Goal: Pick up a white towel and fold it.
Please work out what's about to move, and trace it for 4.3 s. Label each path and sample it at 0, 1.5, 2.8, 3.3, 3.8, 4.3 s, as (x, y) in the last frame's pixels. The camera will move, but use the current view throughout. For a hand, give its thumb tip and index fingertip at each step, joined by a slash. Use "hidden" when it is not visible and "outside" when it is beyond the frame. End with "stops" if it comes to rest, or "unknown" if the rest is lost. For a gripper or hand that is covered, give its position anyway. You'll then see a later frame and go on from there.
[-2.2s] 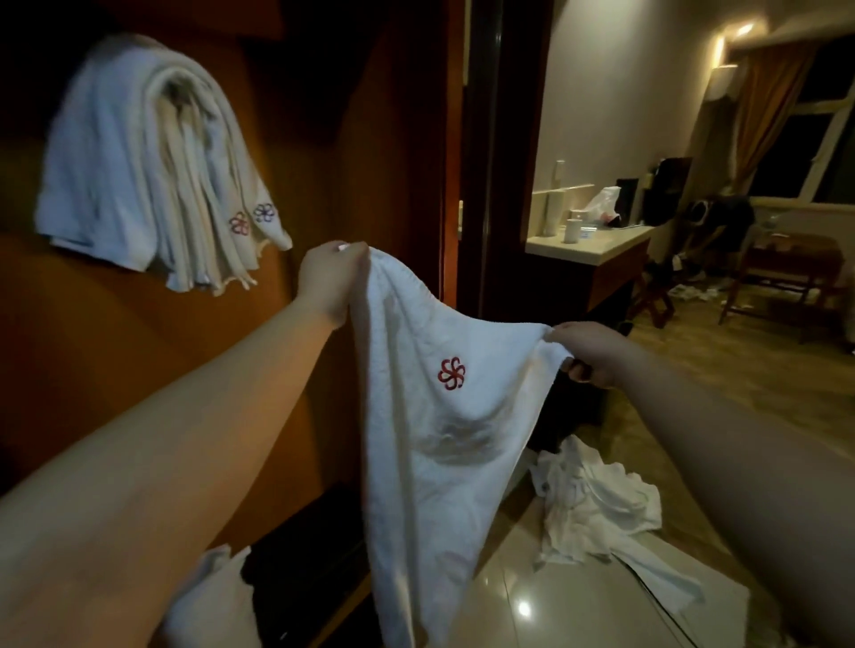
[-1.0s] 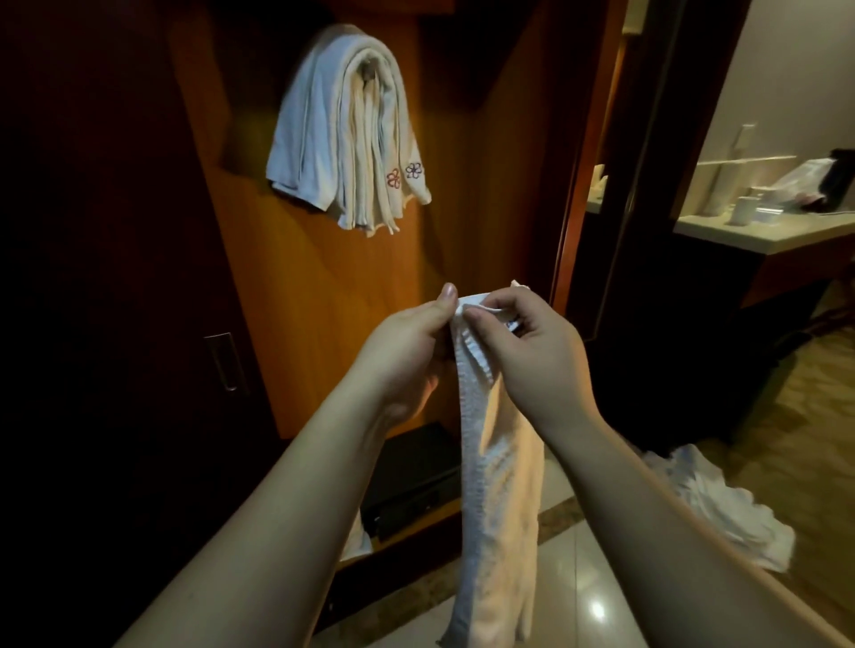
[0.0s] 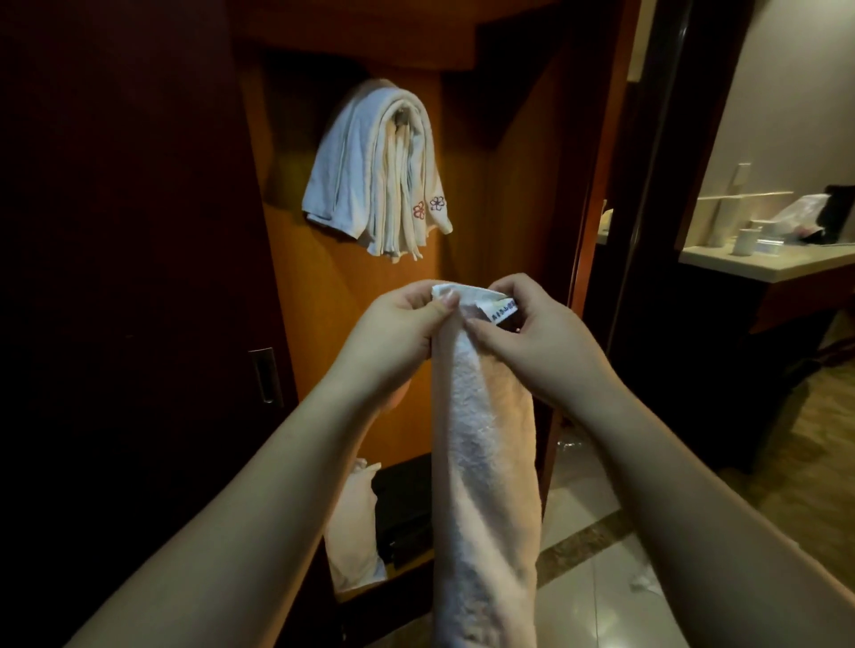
white towel with red flower: (484, 481) (433, 473) (460, 476) (456, 492) (459, 534) (452, 556)
left hand: (454, 292)/(474, 295) (354, 311)/(372, 318) (391, 290)/(408, 300) (387, 340)/(397, 344) (410, 398)/(419, 395) (435, 408)/(441, 405)
right hand: (464, 317)/(477, 308) (504, 326)/(509, 320) (523, 369)/(509, 360) (513, 381)/(498, 392) (486, 412)/(478, 434) (456, 427)/(428, 439)

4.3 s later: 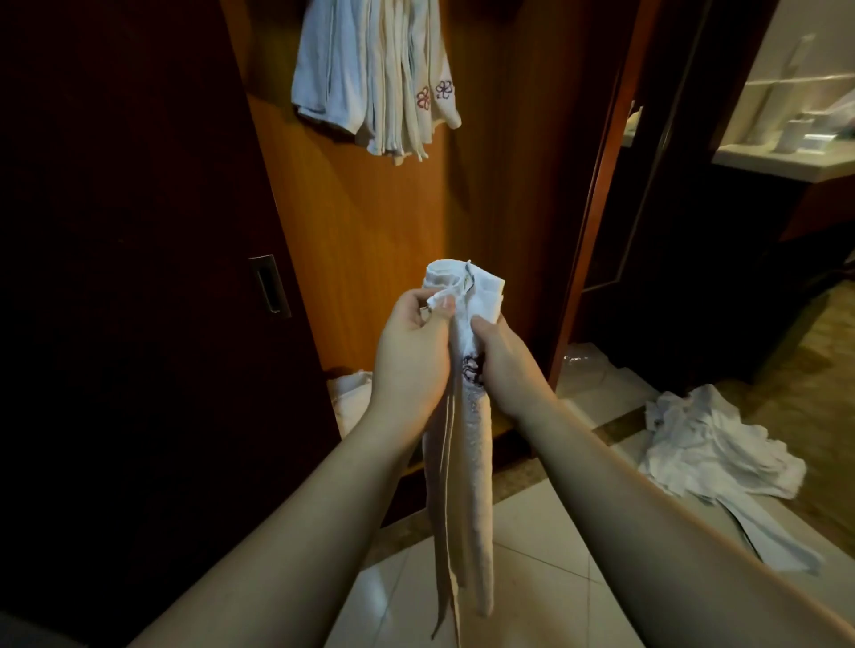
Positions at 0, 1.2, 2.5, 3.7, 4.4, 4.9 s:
white towel with red flower: (462, 434) (480, 398) (438, 320) (457, 297) (506, 257) (525, 187)
left hand: (444, 295)/(451, 291) (469, 301)/(476, 287) (433, 154)/(428, 154) (389, 161)/(394, 180) (487, 244)/(483, 238) (481, 175)/(482, 186)
right hand: (467, 313)/(438, 328) (492, 245)/(461, 240) (452, 321)/(455, 306) (481, 349)/(465, 340) (520, 194)/(509, 205) (549, 138)/(547, 147)

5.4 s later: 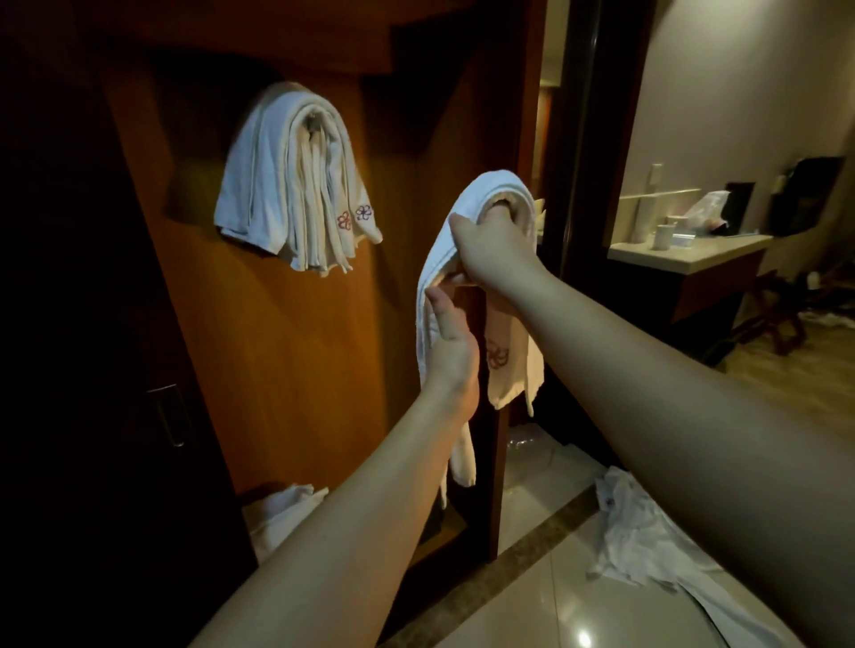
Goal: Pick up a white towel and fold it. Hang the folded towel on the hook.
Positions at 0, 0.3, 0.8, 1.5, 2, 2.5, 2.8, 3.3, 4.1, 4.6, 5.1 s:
white towel with red flower: (444, 261) (442, 221) (408, 198) (314, 110) (291, 63) (283, 67) (283, 79) stops
left hand: (432, 284)/(448, 294) (375, 293)/(407, 274) (334, 194)/(348, 207) (226, 79)/(253, 114) (189, 12)/(232, 57) (201, 26)/(206, 53) (208, 45)/(225, 74) (209, 45)/(208, 74) (219, 122)/(221, 130) (239, 173)/(236, 155) (228, 181)/(247, 201)
right hand: (459, 210)/(475, 216) (466, 184)/(478, 192) (497, 196)/(488, 222) (394, 92)/(395, 125) (363, 38)/(354, 67) (343, 43)/(328, 66) (344, 59)/(321, 80) (342, 59)/(322, 90) (353, 123)/(364, 127) (352, 159)/(359, 159) (380, 171)/(368, 190)

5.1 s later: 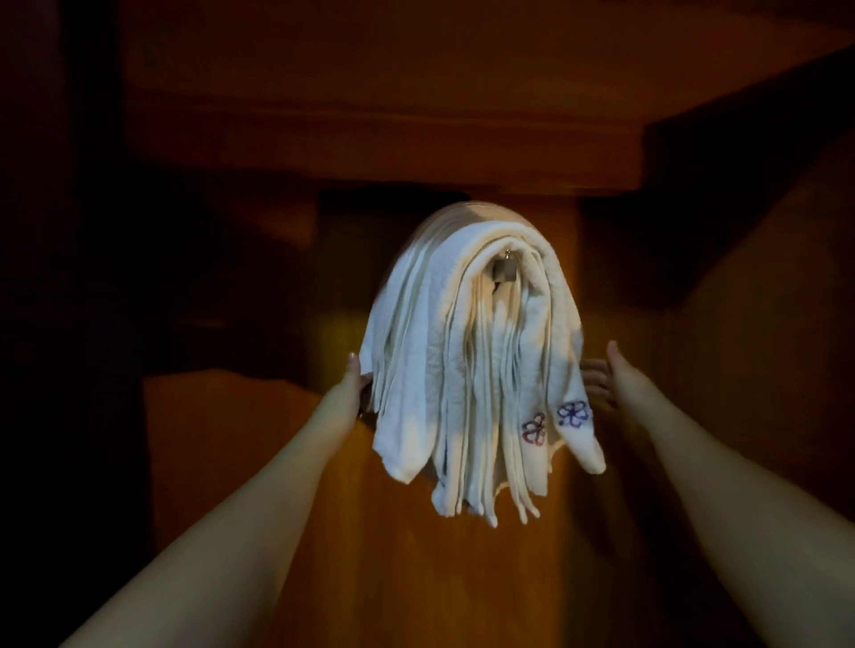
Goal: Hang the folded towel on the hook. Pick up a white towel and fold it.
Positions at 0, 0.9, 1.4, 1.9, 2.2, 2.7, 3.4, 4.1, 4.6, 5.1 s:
left hand: (357, 356)/(384, 380) outside unknown
right hand: (607, 342)/(576, 368) outside unknown

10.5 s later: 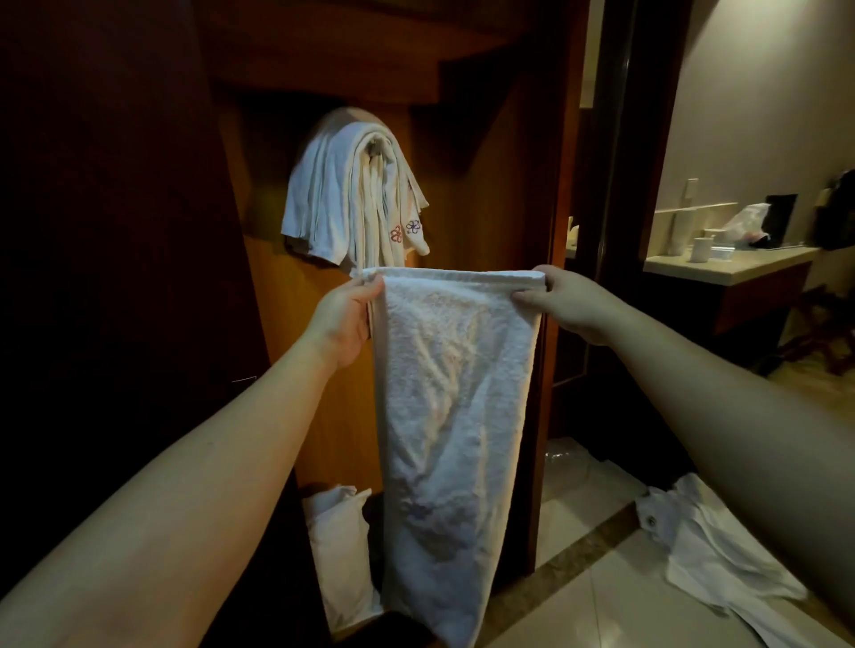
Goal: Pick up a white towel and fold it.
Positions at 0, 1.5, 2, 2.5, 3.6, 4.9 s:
white towel with dark flower: (452, 448) (479, 564) (469, 553) (456, 545) (460, 466) (500, 456)
left hand: (380, 279)/(392, 276) (461, 433)/(477, 428) (447, 434)/(470, 432) (454, 416)/(466, 407) (449, 318)/(445, 308) (429, 317)/(441, 346)
right hand: (511, 291)/(514, 289) (481, 421)/(467, 427) (452, 463)/(452, 400) (473, 414)/(473, 381) (469, 485)/(465, 477) (498, 403)/(487, 405)

